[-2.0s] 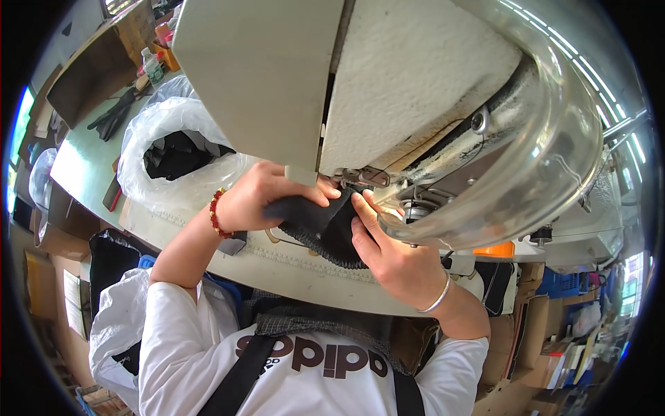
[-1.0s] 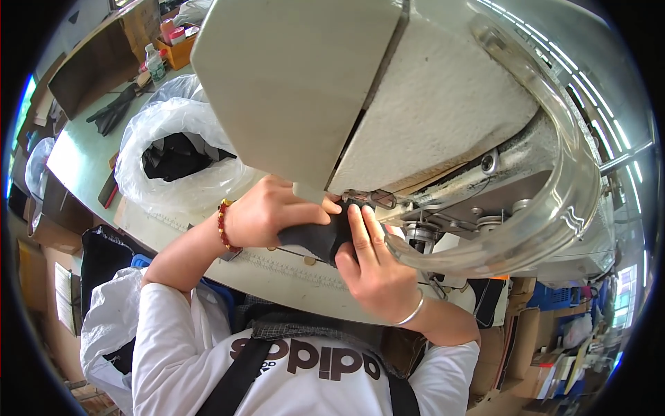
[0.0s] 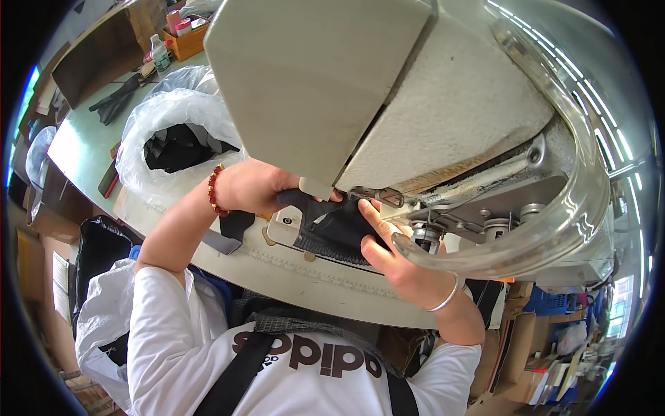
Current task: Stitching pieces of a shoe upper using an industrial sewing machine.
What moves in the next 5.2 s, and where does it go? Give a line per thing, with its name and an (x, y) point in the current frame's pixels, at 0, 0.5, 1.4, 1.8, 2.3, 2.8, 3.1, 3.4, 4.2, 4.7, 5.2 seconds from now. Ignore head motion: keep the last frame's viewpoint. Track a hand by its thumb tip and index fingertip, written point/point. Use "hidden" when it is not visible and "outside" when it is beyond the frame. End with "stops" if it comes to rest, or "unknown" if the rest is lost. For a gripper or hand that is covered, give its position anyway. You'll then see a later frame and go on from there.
black and gray shoe upper: (332, 226) (341, 225) (339, 230) (331, 234) (332, 234) (333, 228) (335, 223) (336, 221) (345, 218) (347, 221) (342, 219)
left hand: (295, 208)/(329, 197) (296, 216)/(332, 202) (318, 218)/(332, 202) (307, 233)/(328, 218) (313, 233)/(330, 214) (311, 227)/(333, 211) (314, 222)/(335, 209) (319, 213)/(339, 205) (315, 220)/(330, 209) (313, 226)/(326, 218) (311, 228)/(322, 227)
right hand: (379, 248)/(378, 247) (421, 213)/(389, 213) (369, 244)/(364, 235) (365, 243)/(360, 236) (367, 233)/(360, 222) (372, 225)/(360, 211) (372, 224)/(357, 210) (367, 223)/(359, 210) (366, 237)/(355, 231) stops

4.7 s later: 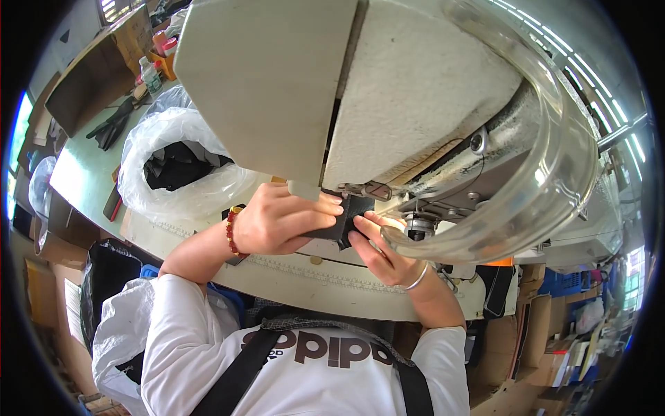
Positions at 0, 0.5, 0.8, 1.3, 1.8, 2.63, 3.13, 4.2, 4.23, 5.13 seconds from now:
black and gray shoe upper: (348, 220) (342, 219) (344, 220) (344, 218) (347, 217) (348, 219) (349, 218) (350, 206) (350, 205) (347, 213)
left hand: (314, 228)/(325, 220) (313, 231)/(323, 229) (319, 232)/(321, 229) (318, 228)/(321, 216) (320, 232)/(324, 225) (322, 228)/(327, 224) (319, 225)/(327, 218) (327, 214)/(338, 200) (326, 211)/(337, 200) (320, 218)/(336, 214)
right hand: (363, 236)/(356, 237) (363, 234)/(354, 233) (362, 232)/(357, 231) (360, 236)/(359, 237) (358, 240)/(356, 237) (360, 244)/(352, 237) (360, 241)/(354, 237) (374, 212)/(365, 196) (371, 212)/(363, 195) (365, 230)/(359, 219)

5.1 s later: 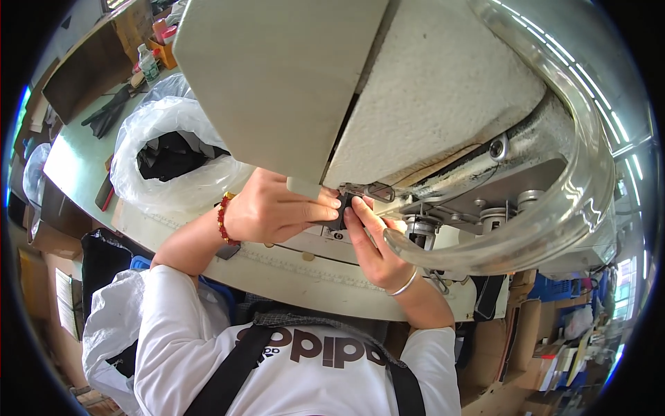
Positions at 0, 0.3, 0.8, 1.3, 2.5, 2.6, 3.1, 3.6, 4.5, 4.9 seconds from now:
right hand: (359, 229)/(353, 216) (354, 229)/(352, 213) (354, 222)/(352, 204) (354, 217)/(349, 213) (352, 219)/(348, 215) (351, 219)/(349, 216) (354, 227)/(349, 216) (354, 219)/(350, 202) (357, 212)/(355, 191) (352, 206)/(350, 184)

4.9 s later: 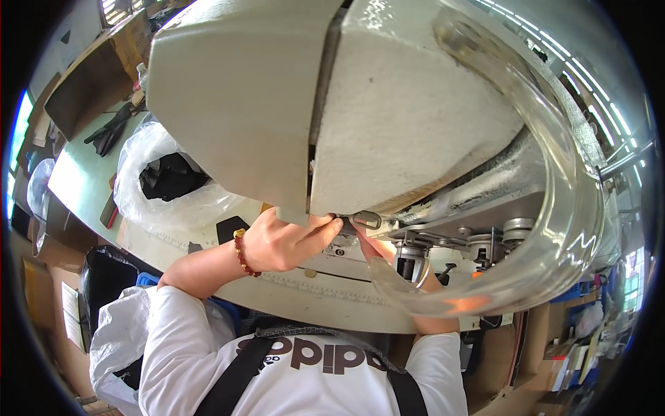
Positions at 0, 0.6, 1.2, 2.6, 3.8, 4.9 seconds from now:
black and gray shoe upper: (346, 225) (346, 225) (350, 222) (420, 335) (520, 386) hidden
left hand: (312, 231)/(330, 223) (321, 228)/(330, 219) (318, 223)/(328, 215) (404, 325)/(419, 298) (416, 329)/(423, 308) (161, 277)/(156, 259)
right hand: (352, 223)/(349, 200) (362, 224)/(361, 203) (388, 219)/(388, 208) (471, 331)/(483, 314) (533, 397)/(541, 392) (329, 344)/(315, 330)

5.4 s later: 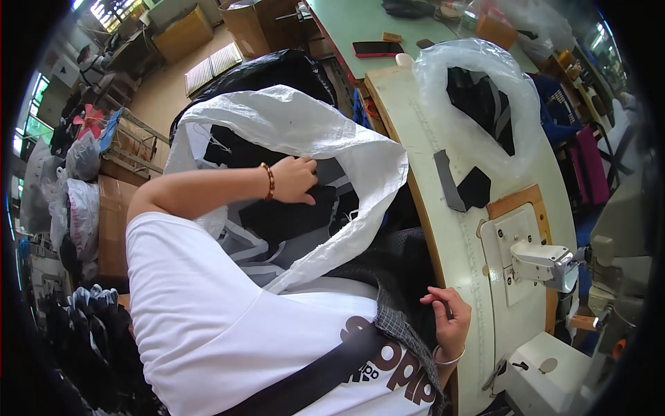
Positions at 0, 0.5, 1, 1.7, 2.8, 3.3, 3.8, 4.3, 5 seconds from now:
black and gray shoe upper: (294, 211) (323, 126) (469, 337) (505, 343) (513, 315) (520, 309) (520, 306) (513, 305) (507, 307)
dark V-shaped fabric piece: (464, 190) (464, 190) (464, 190) (464, 190) (464, 190) (464, 190) (464, 190) (467, 198) (513, 196)
left hand: (302, 206)/(304, 185) (320, 112)/(334, 67) (431, 356)/(440, 364) (494, 324)/(512, 316) (522, 301)/(532, 292) (532, 298)/(528, 293) (537, 281)/(519, 291) (469, 194)/(475, 191) (490, 188)/(495, 185)
right hand: (432, 298)/(430, 288) (417, 301)/(415, 288) (502, 339)/(492, 313) (512, 362)/(522, 348) (554, 311)/(554, 301) (549, 306)/(553, 293) (545, 300)/(558, 275) (552, 297)/(561, 274) (545, 292)/(553, 274)

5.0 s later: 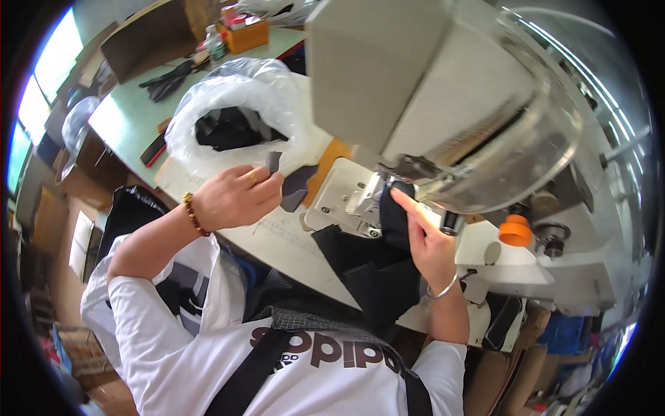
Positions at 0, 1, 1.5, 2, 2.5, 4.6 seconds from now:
dark V-shaped fabric piece: (291, 184) (352, 226) (360, 242) (366, 238) (363, 239) (359, 241)
left hand: (268, 197)/(267, 192) (337, 223)/(354, 211) (360, 217)/(380, 205) (369, 216)/(380, 208) (367, 215)/(377, 209) (368, 215)/(380, 204)
right hand: (411, 215)/(399, 197) (405, 213)/(396, 196) (400, 228)/(394, 217) (435, 229)/(422, 227) (444, 248)/(423, 223) (405, 221)/(400, 196)

